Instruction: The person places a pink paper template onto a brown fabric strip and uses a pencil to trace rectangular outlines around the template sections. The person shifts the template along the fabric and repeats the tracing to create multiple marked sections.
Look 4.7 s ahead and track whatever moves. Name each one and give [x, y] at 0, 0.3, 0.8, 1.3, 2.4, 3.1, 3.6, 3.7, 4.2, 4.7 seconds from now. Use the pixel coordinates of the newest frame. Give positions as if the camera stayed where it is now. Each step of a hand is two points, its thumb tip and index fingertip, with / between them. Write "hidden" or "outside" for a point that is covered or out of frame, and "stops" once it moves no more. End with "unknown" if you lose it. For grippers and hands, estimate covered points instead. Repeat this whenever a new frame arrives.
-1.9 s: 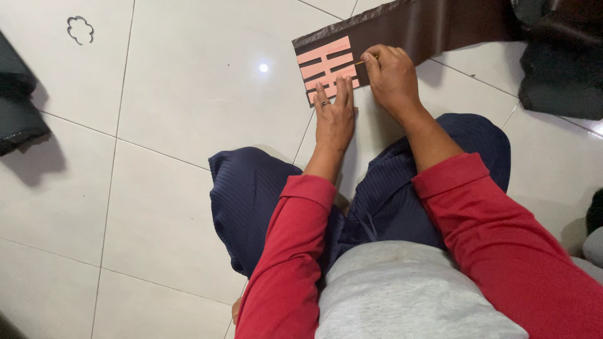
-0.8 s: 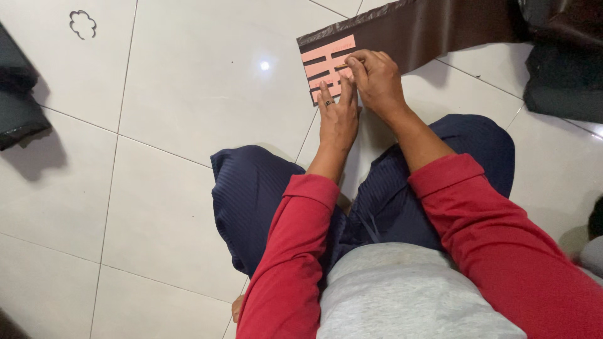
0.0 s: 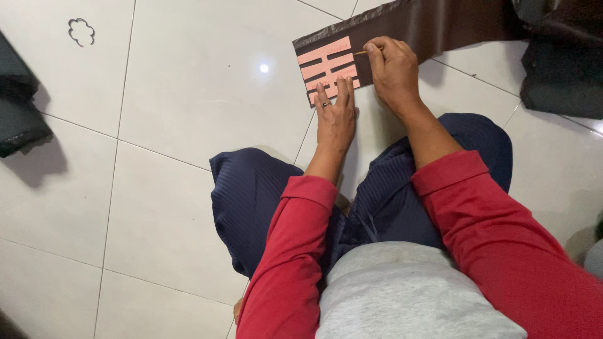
thin pencil: [361, 53] [360, 51] [357, 52] [337, 57] [335, 56] [333, 55] [356, 46] [356, 46] [355, 36] [354, 37]
right hand: [370, 46]/[369, 48] [367, 45]/[368, 48] [365, 47]/[364, 49] [343, 48]/[344, 50] [342, 49]/[343, 51] [338, 46]/[340, 49] [363, 33]/[365, 37] [363, 33]/[365, 38] [361, 27]/[362, 30] [361, 30]/[362, 32]

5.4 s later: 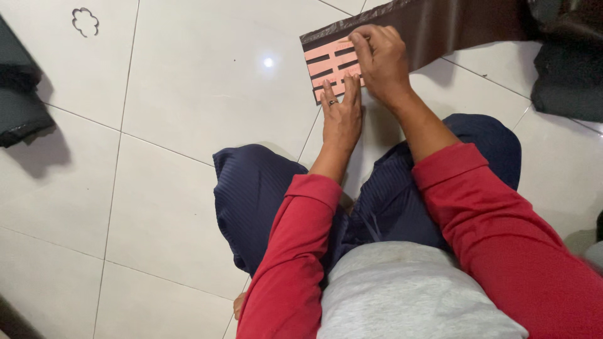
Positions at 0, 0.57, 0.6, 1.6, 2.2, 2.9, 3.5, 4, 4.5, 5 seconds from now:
thin pencil: [345, 40] [315, 60] [315, 60] [332, 56] [315, 55] [329, 45] [364, 31] hidden hidden hidden
left hand: [360, 105]/[355, 77] [355, 108]/[350, 80] [356, 108]/[350, 80] [359, 104]/[355, 83] [356, 109]/[349, 82] [361, 106]/[356, 80] [361, 105]/[355, 75] [361, 105]/[355, 74] [309, 82]/[303, 75] [318, 82]/[306, 79]
right hand: [355, 36]/[355, 39] [323, 58]/[325, 58] [323, 57]/[324, 58] [336, 53]/[340, 55] [322, 53]/[322, 53] [338, 40]/[338, 41] [373, 23]/[374, 28] [379, 30]/[378, 35] [356, 82]/[360, 56] [355, 83]/[362, 62]

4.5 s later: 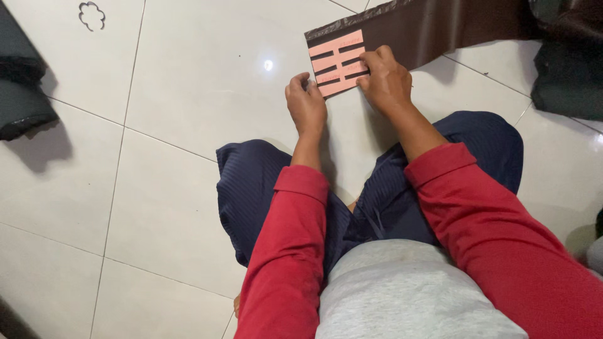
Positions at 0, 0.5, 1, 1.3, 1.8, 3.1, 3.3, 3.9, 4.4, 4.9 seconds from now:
pink paper template: [338, 62] [339, 61] outside [400, 32] [334, 65] stops
brown fabric strip: [432, 26] [432, 26] [433, 28] [399, 41] [405, 39] stops
left hand: [313, 81]/[307, 74] [321, 81]/[309, 78] [331, 87]/[319, 56] [280, 92]/[267, 59] [346, 139]/[325, 111] [358, 125]/[329, 90] [357, 125]/[329, 90] [352, 125]/[344, 82] [366, 122]/[345, 82] [367, 119]/[346, 83]
right hand: [359, 81]/[363, 55] [358, 81]/[365, 61] [418, 38]/[439, 19] [412, 58]/[429, 40] [356, 83]/[363, 66] [357, 72]/[363, 64] [357, 72]/[363, 64] [359, 71]/[360, 61] [359, 72]/[361, 61] [344, 55]/[340, 59]

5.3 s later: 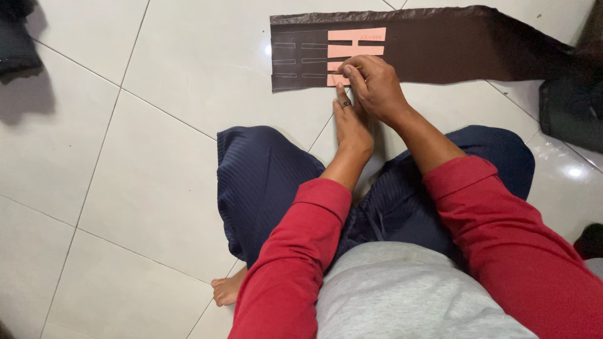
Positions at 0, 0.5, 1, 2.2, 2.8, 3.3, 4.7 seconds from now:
right hand: [347, 67]/[344, 68] [340, 73]/[338, 72] [345, 70]/[344, 70] [354, 62]/[354, 63] [343, 63]/[340, 64] [344, 56]/[342, 58] [342, 52]/[342, 53]

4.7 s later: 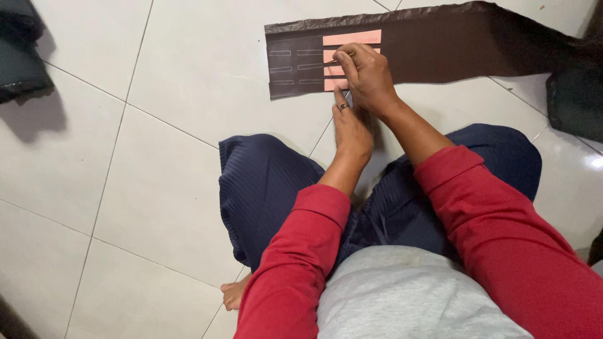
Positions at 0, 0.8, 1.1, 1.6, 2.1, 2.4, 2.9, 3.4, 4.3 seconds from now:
thin pencil: [331, 62] [331, 48] [334, 48] [350, 47] [361, 47] [360, 47] [382, 46] [382, 46] hidden
left hand: [365, 121]/[361, 93] [364, 122]/[361, 91] [365, 122]/[358, 87] [374, 129]/[358, 82] stops
right hand: [339, 54]/[339, 55] [341, 42]/[337, 45] [343, 43]/[341, 44] [359, 40]/[359, 44] [368, 38]/[367, 40] [369, 41]/[368, 44] [389, 40]/[388, 43] [389, 40]/[387, 43] [382, 58]/[391, 38]

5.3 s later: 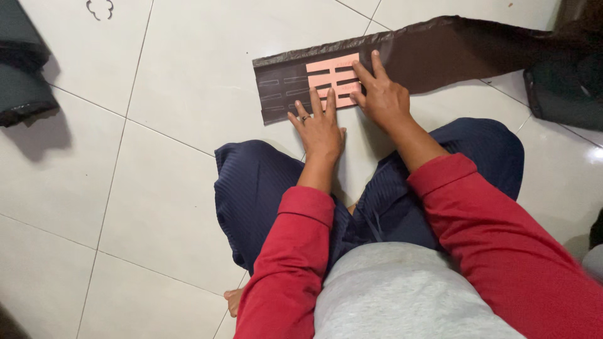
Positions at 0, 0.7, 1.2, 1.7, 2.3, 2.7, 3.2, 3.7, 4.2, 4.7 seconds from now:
thin pencil: hidden hidden [389, 81] [367, 81] [367, 84] [365, 87] [364, 90] [342, 95] [359, 92] [365, 92]
left hand: [345, 131]/[330, 89] [357, 139]/[345, 100] [362, 142]/[352, 98] [351, 128]/[351, 97] [352, 131]/[350, 97] [352, 130]/[350, 95] [354, 131]/[352, 97] [357, 135]/[349, 110] [361, 131]/[354, 97] [363, 136]/[351, 97]
right hand: [353, 98]/[355, 63] [352, 105]/[354, 71] [400, 61]/[393, 71] [375, 84]/[370, 78] [374, 86]/[369, 82] [374, 88]/[369, 85] [371, 87]/[367, 86] [350, 95]/[347, 93] [368, 91]/[365, 90] [374, 90]/[369, 88]

